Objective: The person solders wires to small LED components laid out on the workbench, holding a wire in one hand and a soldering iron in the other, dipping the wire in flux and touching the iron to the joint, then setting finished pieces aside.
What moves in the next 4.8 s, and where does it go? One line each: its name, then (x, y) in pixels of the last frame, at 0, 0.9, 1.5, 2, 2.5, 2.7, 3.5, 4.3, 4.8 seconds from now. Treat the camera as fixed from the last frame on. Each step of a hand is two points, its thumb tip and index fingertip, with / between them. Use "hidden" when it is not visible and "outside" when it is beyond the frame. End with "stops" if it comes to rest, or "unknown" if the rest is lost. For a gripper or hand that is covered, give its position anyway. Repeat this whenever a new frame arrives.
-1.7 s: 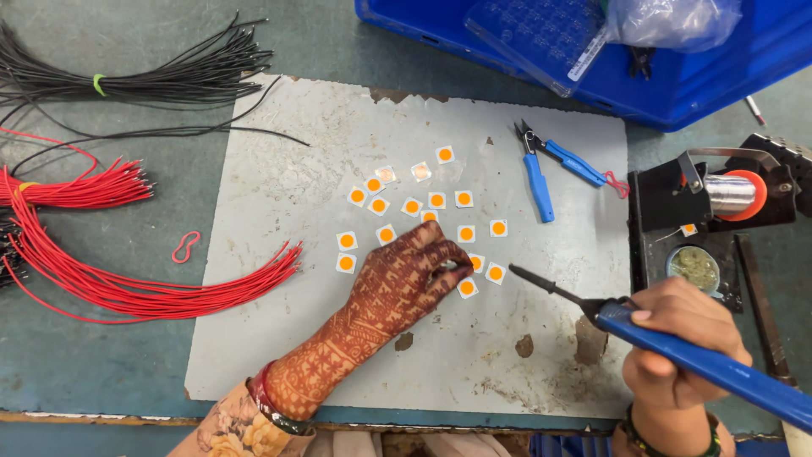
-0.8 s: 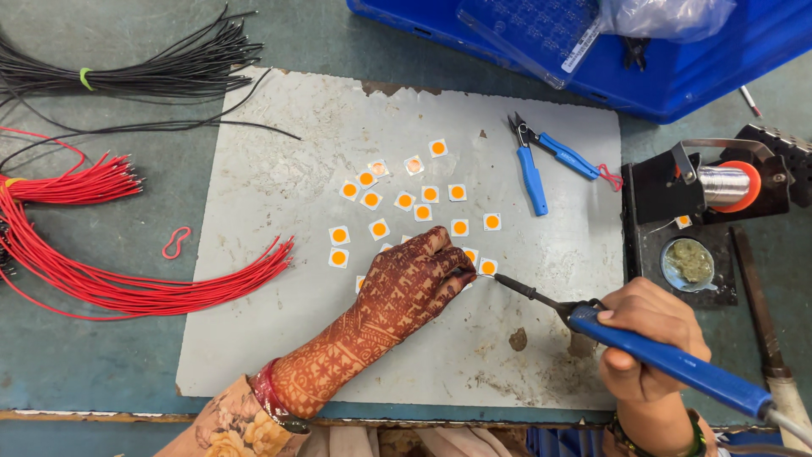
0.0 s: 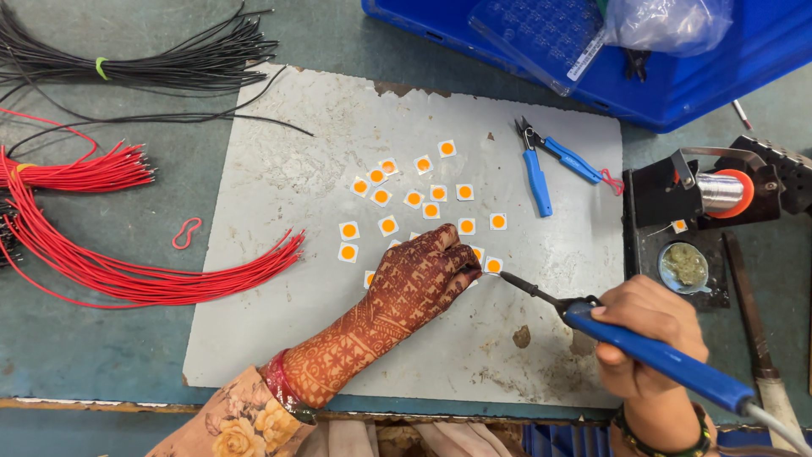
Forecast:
blue soldering iron: (632, 343) (727, 285) (737, 310) (638, 247) (639, 254) (644, 258) (599, 273) (629, 312) (649, 335)
thin silver solder wire: (483, 272) (452, 239) (542, 270) (502, 232) (477, 222) (467, 234) (478, 248) (440, 251) (496, 303)
left hand: (473, 277)/(470, 266) (463, 246)/(461, 237) (528, 268)/(525, 259) (494, 234)/(492, 227) (485, 228)/(486, 220) (473, 244)/(477, 239) (469, 248)/(466, 241) (444, 261)/(448, 249) (486, 315)/(486, 301)
right hand: (594, 348)/(611, 305) (735, 311)/(740, 254) (711, 317)/(716, 280) (615, 255)/(627, 228) (617, 266)/(627, 232) (627, 268)/(634, 232) (571, 286)/(580, 250) (622, 329)/(625, 285) (633, 348)/(633, 306)

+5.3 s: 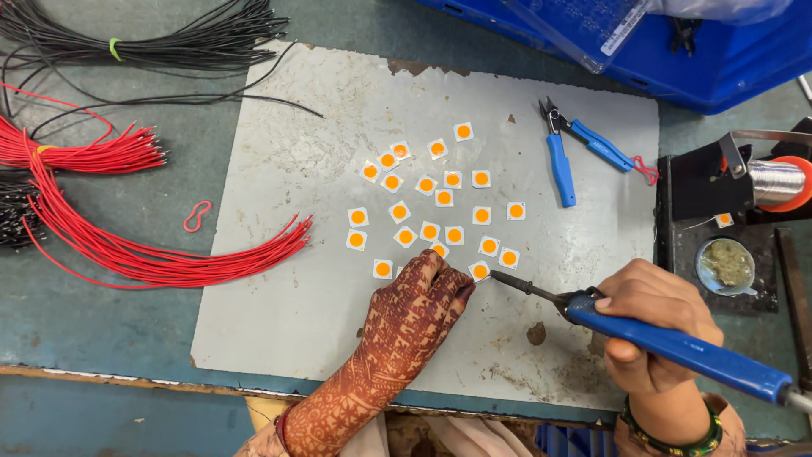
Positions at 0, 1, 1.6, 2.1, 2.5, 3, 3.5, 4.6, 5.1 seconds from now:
blue soldering iron: (641, 334) (638, 351) (599, 346) (615, 379) (623, 274) (562, 225) (530, 242) (572, 287) (558, 289)
thin silver solder wire: (477, 282) (422, 297) (448, 289) (400, 299) (406, 255) (415, 218) (406, 221) (405, 249) (423, 245)
left hand: (464, 298)/(460, 280) (434, 299)/(432, 285) (436, 300)/(436, 287) (412, 302)/(410, 291) (413, 264)/(411, 251) (402, 227)/(401, 218) (393, 234)/(395, 223) (409, 258)/(413, 240) (413, 255)/(414, 241)
right hand: (610, 347)/(621, 297) (631, 380)/(641, 314) (566, 361)/(583, 308) (580, 400)/(596, 326) (598, 296)/(607, 247) (534, 237)/(548, 205) (497, 260)/(525, 216) (541, 303)/(573, 250) (515, 297)/(540, 254)

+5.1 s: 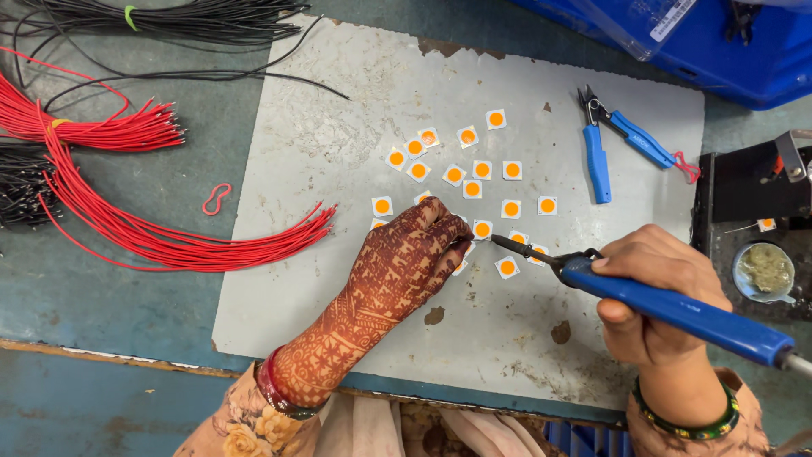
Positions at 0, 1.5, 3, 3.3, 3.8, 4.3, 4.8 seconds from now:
blue soldering iron: (641, 298) (760, 243) (746, 246) (723, 257) (691, 256) (679, 254) (702, 287)
thin silver solder wire: (472, 240) (534, 201) (500, 197) (500, 198) (492, 196) (491, 197) (468, 173)
left hand: (462, 251)/(463, 236) (522, 198)/(521, 186) (501, 194)/(501, 187) (485, 195)/(494, 191) (478, 192)/(488, 188) (479, 191)/(488, 189) (469, 179)/(475, 168)
right hand: (594, 305)/(616, 259) (744, 259)/(738, 220) (709, 256)/(733, 216) (681, 268)/(708, 225) (652, 270)/(676, 222) (635, 266)/(662, 222) (650, 295)/(680, 240)

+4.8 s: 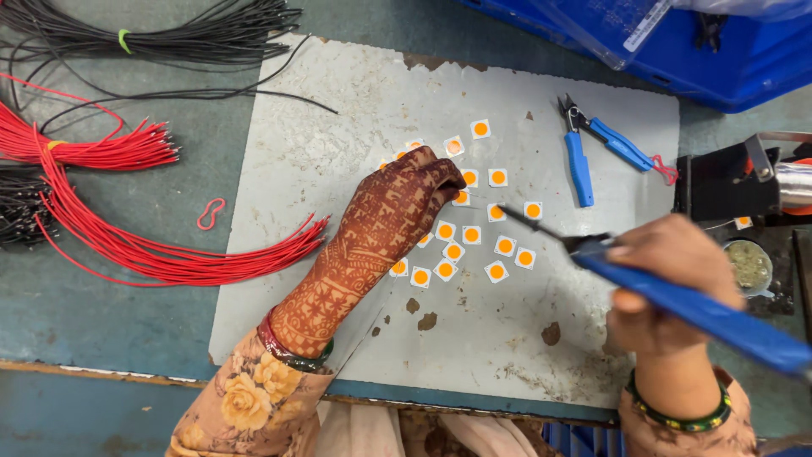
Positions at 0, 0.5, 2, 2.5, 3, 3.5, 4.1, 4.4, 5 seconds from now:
blue soldering iron: (653, 288) (700, 189) (645, 174) (623, 175) (609, 179) (711, 180) (713, 176) (693, 177) (661, 194)
thin silver solder wire: (450, 187) (490, 168) (465, 152) (475, 159) (470, 157) (474, 159) (529, 155) (523, 153) (521, 152)
left hand: (452, 193)/(457, 182) (476, 160)/(476, 154) (456, 149)/(454, 144) (465, 157)/(463, 152) (460, 150)/(459, 146) (470, 163)/(475, 149) (507, 147)/(521, 141) (500, 146)/(517, 139) (505, 143)/(517, 136)
right hand: (609, 297)/(636, 246) (667, 193)/(676, 168) (607, 185)/(623, 157) (578, 179)/(598, 160) (563, 181)/(584, 161) (677, 188)/(690, 162) (681, 177)/(682, 161) (661, 179)/(666, 162) (618, 195)/(638, 176)

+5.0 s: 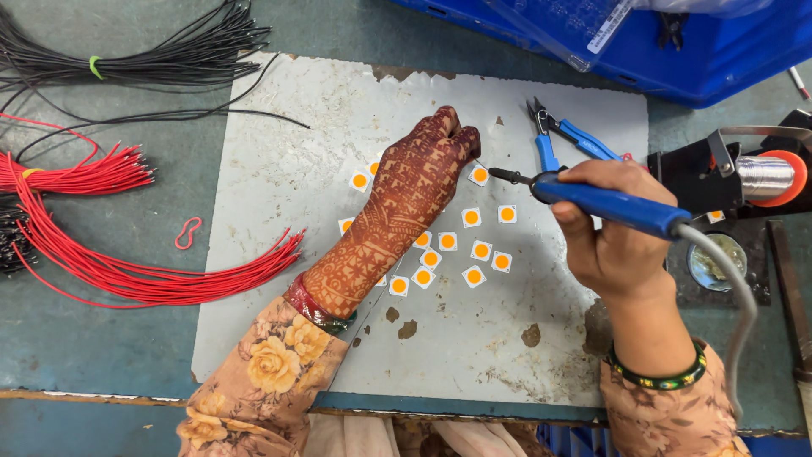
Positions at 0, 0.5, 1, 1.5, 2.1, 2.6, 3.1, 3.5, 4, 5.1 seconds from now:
blue soldering iron: (594, 199) (651, 201) (571, 198) (504, 191) (501, 195) (496, 197) (490, 205) (545, 215) (526, 213) (514, 233)
thin silver solder wire: (476, 161) (433, 152) (408, 191) (394, 186) (394, 188) (392, 189) (391, 192) (415, 211) (414, 204) (388, 210)
left hand: (460, 153)/(470, 146) (436, 154)/(435, 144) (397, 194)/(394, 184) (383, 188)/(381, 177) (385, 188)/(382, 181) (383, 189)/(381, 181) (381, 188)/(378, 179) (405, 211)/(403, 198) (404, 207)/(402, 197) (379, 211)/(375, 202)
right hand: (553, 202)/(575, 182) (625, 215)/(636, 179) (528, 203)/(548, 186) (463, 191)/(487, 178) (462, 201)/(486, 182) (459, 201)/(482, 186) (452, 208)/(476, 191) (499, 215)/(521, 192) (485, 207)/(505, 195) (472, 238)/(492, 210)

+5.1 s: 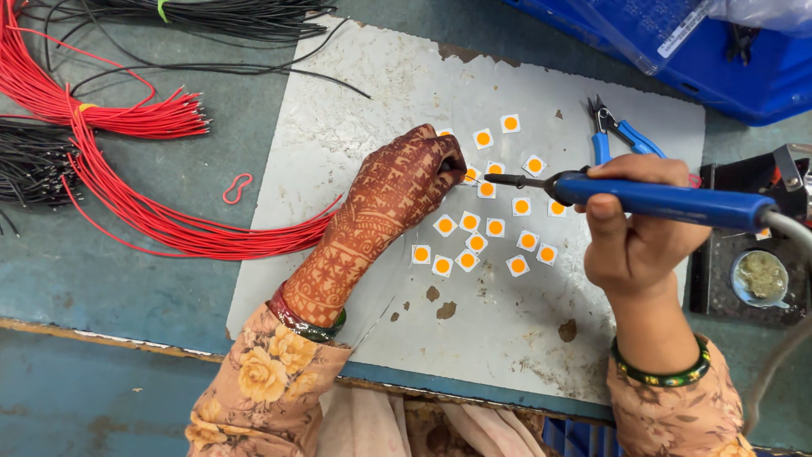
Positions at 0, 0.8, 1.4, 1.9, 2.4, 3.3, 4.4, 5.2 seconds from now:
blue soldering iron: (632, 196) (592, 203) (660, 212) (627, 215) (626, 216) (610, 224) (609, 198) (604, 192)
thin silver solder wire: (464, 175) (464, 175) (465, 195) (478, 197) (476, 196) (446, 169) (462, 180) (450, 161)
left hand: (455, 176)/(452, 166) (457, 176)/(452, 168) (466, 192)/(462, 185) (467, 200)/(464, 192) (466, 199)/(461, 192) (452, 179)/(448, 168) (454, 185)/(450, 174) (450, 173)/(449, 161)
right hand: (591, 196)/(602, 175) (544, 201)/(566, 185) (614, 215)/(630, 187) (585, 214)/(601, 196) (580, 216)/(598, 194) (565, 223)/(586, 203) (579, 205)/(597, 173) (573, 193)/(590, 171)

